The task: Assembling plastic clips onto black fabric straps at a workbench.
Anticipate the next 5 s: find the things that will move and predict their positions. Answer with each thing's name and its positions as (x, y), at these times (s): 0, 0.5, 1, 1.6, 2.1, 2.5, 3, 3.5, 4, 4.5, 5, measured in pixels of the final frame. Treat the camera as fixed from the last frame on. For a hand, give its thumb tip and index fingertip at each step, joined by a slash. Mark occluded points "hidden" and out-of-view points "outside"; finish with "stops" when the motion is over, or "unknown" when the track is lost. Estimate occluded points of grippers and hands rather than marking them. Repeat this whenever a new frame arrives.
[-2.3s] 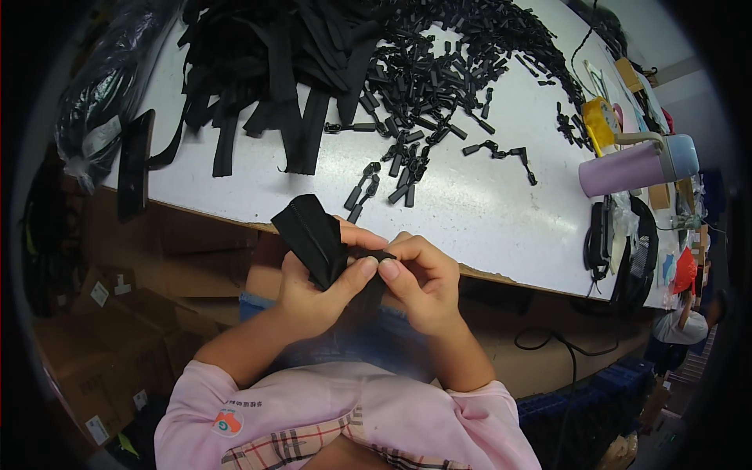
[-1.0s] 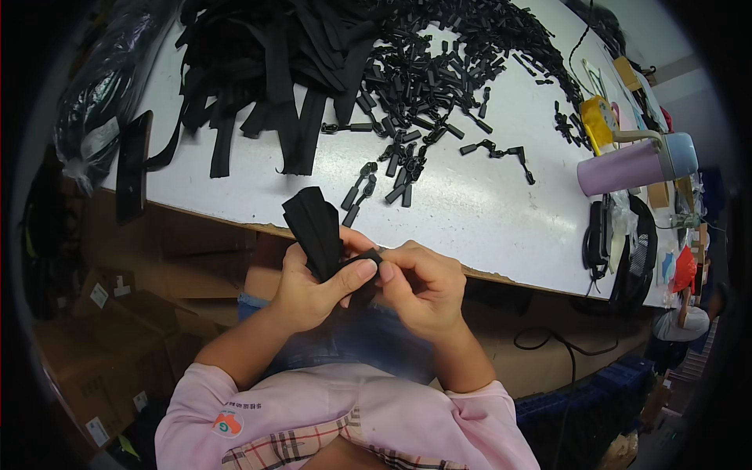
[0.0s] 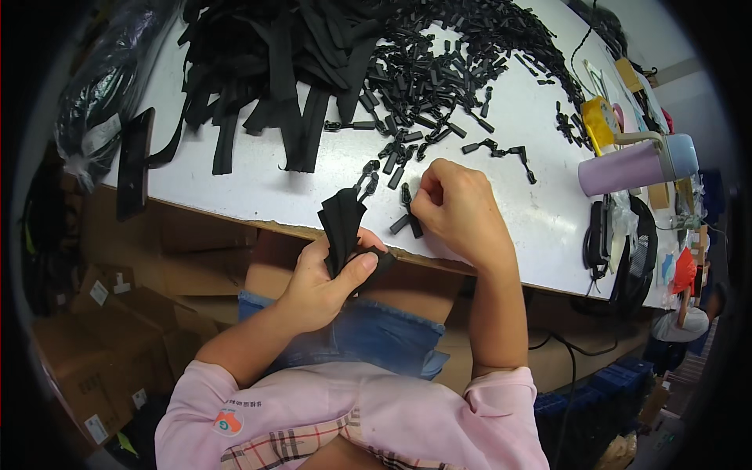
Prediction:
bundle of black fabric straps: (342, 235) (334, 234) (315, 237) (320, 236) (325, 238) (319, 248) (324, 262) (336, 248) (334, 264) (327, 262) (346, 227)
black plastic zipper clip: (401, 223) (384, 232) (372, 226) (378, 238) hidden hidden hidden (386, 242) (384, 241) (391, 236) hidden
left hand: (374, 258)/(378, 252) (380, 250)/(381, 240) (372, 248)/(370, 231) (373, 260)/(382, 244) (375, 253)/(381, 237) (372, 259)/(377, 241) (376, 272)/(372, 257) (374, 264)/(378, 256) (372, 270)/(373, 258) (376, 264)/(373, 251) (366, 248)/(369, 264)
right hand: (428, 192)/(435, 193) (398, 238)/(402, 226) (388, 248)/(397, 237) (393, 260)/(395, 258) (386, 253)/(393, 248) (382, 262)/(380, 258) (393, 263)/(398, 251) (390, 263)/(397, 254) (391, 266)/(396, 249) (393, 270)/(398, 257) (376, 269)/(386, 229)

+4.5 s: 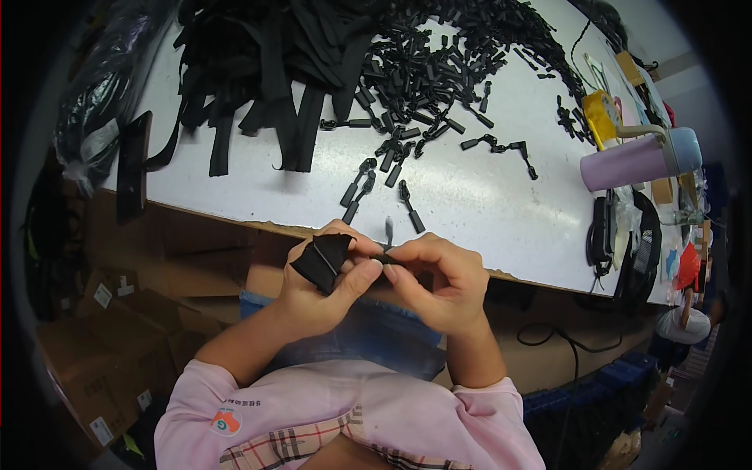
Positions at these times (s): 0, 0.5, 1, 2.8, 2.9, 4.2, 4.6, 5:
bundle of black fabric straps: (324, 262) (344, 226) (330, 227) (335, 225) (334, 225) (319, 255) (318, 268) (310, 246)
black plastic zipper clip: (410, 207) (410, 207) (410, 207) (380, 253) (379, 253) hidden hidden hidden
left hand: (375, 263)/(371, 250) (364, 247)/(368, 264) (353, 232)/(371, 254) (375, 263)/(378, 255) (373, 261)/(376, 253) (366, 261)/(376, 242) (365, 263)/(371, 245) (355, 251)/(356, 244)
right hand: (391, 270)/(397, 256) (374, 269)/(384, 227) (387, 287)/(385, 273) (402, 259)/(391, 249) (403, 258)/(392, 248) (382, 258)/(387, 255) (381, 267)/(379, 262) (370, 281)/(377, 270)

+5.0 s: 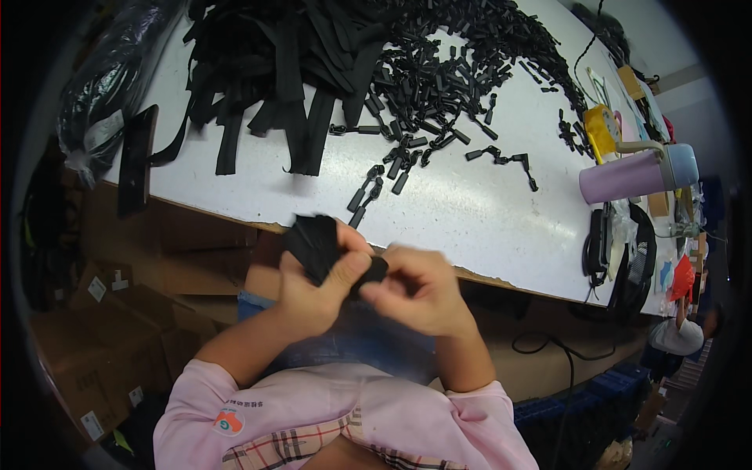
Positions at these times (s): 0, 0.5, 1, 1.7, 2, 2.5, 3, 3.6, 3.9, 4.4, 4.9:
bundle of black fabric straps: (318, 249) (386, 243) (347, 225) (322, 211) (343, 214) (347, 231) (342, 223) (320, 220) (331, 225) (336, 233) (329, 223)
black plastic zipper clip: (402, 180) (402, 180) (402, 180) (402, 180) (398, 204) stops
black plastic zipper clip: hidden hidden hidden hidden (435, 163) (390, 236) (379, 237) (381, 246) (383, 251) (385, 258) (388, 266)
left hand: (363, 255)/(364, 249) (386, 277)/(385, 278) (375, 272)/(377, 261) (354, 238)/(362, 233) (365, 244)/(368, 235) (379, 257)/(373, 247) (374, 258)/(369, 247) (369, 257)/(371, 239) (376, 268)/(380, 250) (377, 265)/(380, 247) (374, 269)/(374, 259)
right hand: (376, 286)/(383, 274) (371, 267)/(380, 245) (383, 268)/(391, 260) (419, 189)/(416, 169) (430, 196)/(429, 187) (403, 254)/(408, 219) (396, 252)/(402, 214) (388, 259)/(390, 252) (390, 267)/(389, 264) (392, 263)/(387, 262) (390, 275)/(395, 266)

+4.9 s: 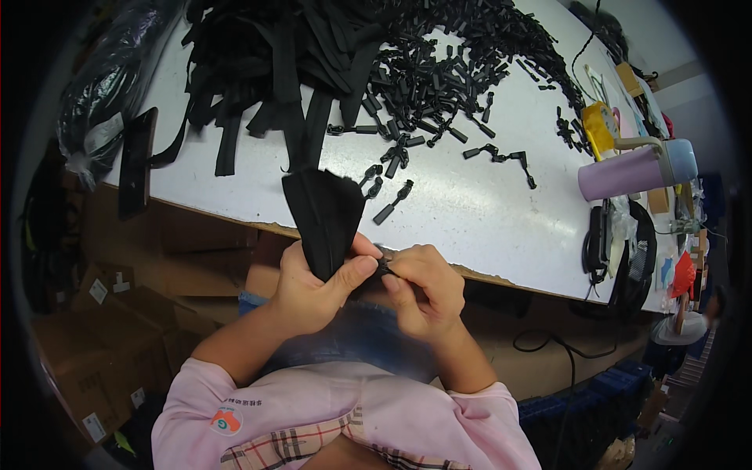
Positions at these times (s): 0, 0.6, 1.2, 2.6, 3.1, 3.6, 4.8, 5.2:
bundle of black fabric straps: (325, 222) (307, 205) (372, 224) (346, 223) (335, 226) (349, 230) (368, 237) (326, 230)
black plastic zipper clip: hidden hidden hidden (427, 203) (382, 241) (386, 248) stops
left hand: (371, 268)/(370, 258) (334, 232)/(350, 247) (377, 259)/(387, 275) (373, 259)/(375, 247) (377, 259)/(375, 250) (379, 265)/(375, 256) (378, 272)/(373, 259) (375, 264)/(375, 244)
right hand: (387, 274)/(392, 264) (378, 185)/(388, 149) (407, 232)/(419, 190) (436, 211)/(443, 201) (392, 261)/(396, 248) (402, 264)/(403, 249) (403, 267)/(396, 255) (393, 268)/(402, 258)

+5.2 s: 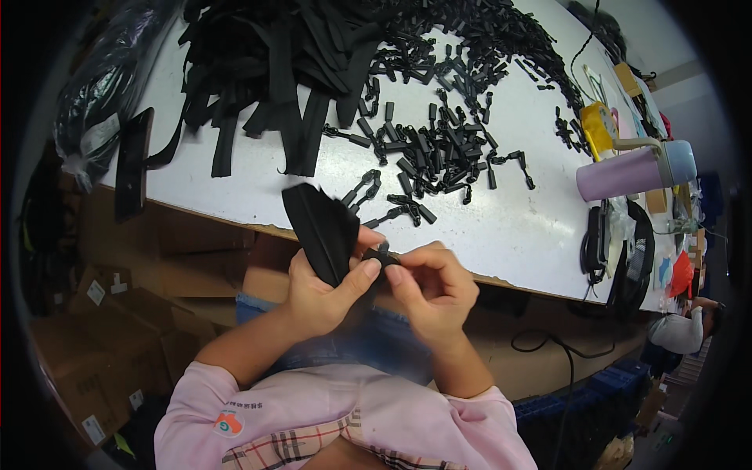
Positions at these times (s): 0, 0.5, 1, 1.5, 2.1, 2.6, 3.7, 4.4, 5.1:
bundle of black fabric straps: (324, 231) (334, 229) (335, 236) (339, 229) (348, 234) (341, 229) (344, 245) (362, 237) (359, 248)
black plastic zipper clip: (462, 189) (462, 189) (462, 189) (462, 189) (462, 189) (462, 189) (462, 189) (462, 190) (400, 243)
left hand: (374, 266)/(374, 246) (379, 275)/(383, 260) (382, 271)/(388, 248) (378, 269)/(386, 248) (378, 274)/(383, 252) (374, 266)/(376, 261) (380, 278)/(383, 273) (380, 264)/(387, 254) (385, 267)/(380, 258)
right hand: (393, 270)/(401, 260) (398, 277)/(398, 274) (388, 275)/(389, 269) (389, 272)/(393, 268) (394, 271)/(392, 273) (378, 277)/(388, 268) (397, 273)/(393, 271) (469, 206)/(478, 194) (401, 265)/(405, 255)

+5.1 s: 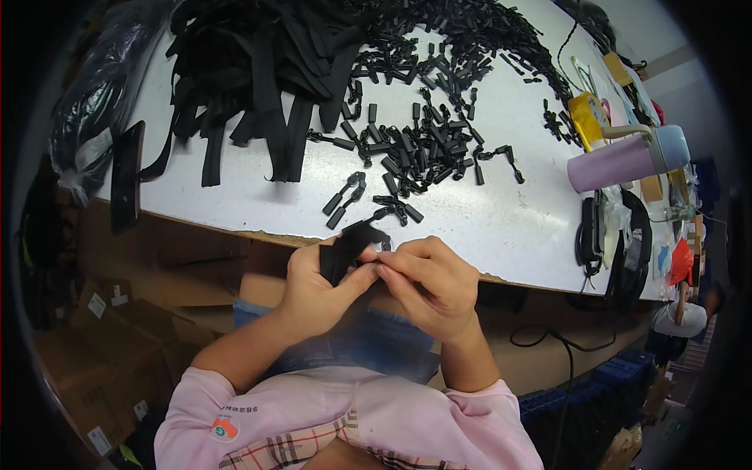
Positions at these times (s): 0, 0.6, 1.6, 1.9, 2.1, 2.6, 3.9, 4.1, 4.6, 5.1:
bundle of black fabric straps: (347, 250) (328, 242) (337, 244) (336, 245) (336, 245) (334, 246) (334, 252) (333, 247) (339, 254) (361, 233)
left hand: (373, 268)/(369, 259) (367, 260)/(369, 240) (368, 264)/(378, 250) (370, 267)/(377, 251) (368, 269)/(377, 254) (369, 266)/(375, 250) (364, 269)/(368, 250) (367, 268)/(370, 261) stops
right hand: (389, 266)/(391, 256) (381, 264)/(390, 252) (386, 266)/(389, 262) (388, 270)/(389, 267) (391, 275)/(390, 272) (384, 275)/(385, 270) (382, 272)/(380, 269) (381, 276)/(384, 266) (375, 282)/(384, 272) (360, 275)/(366, 254)

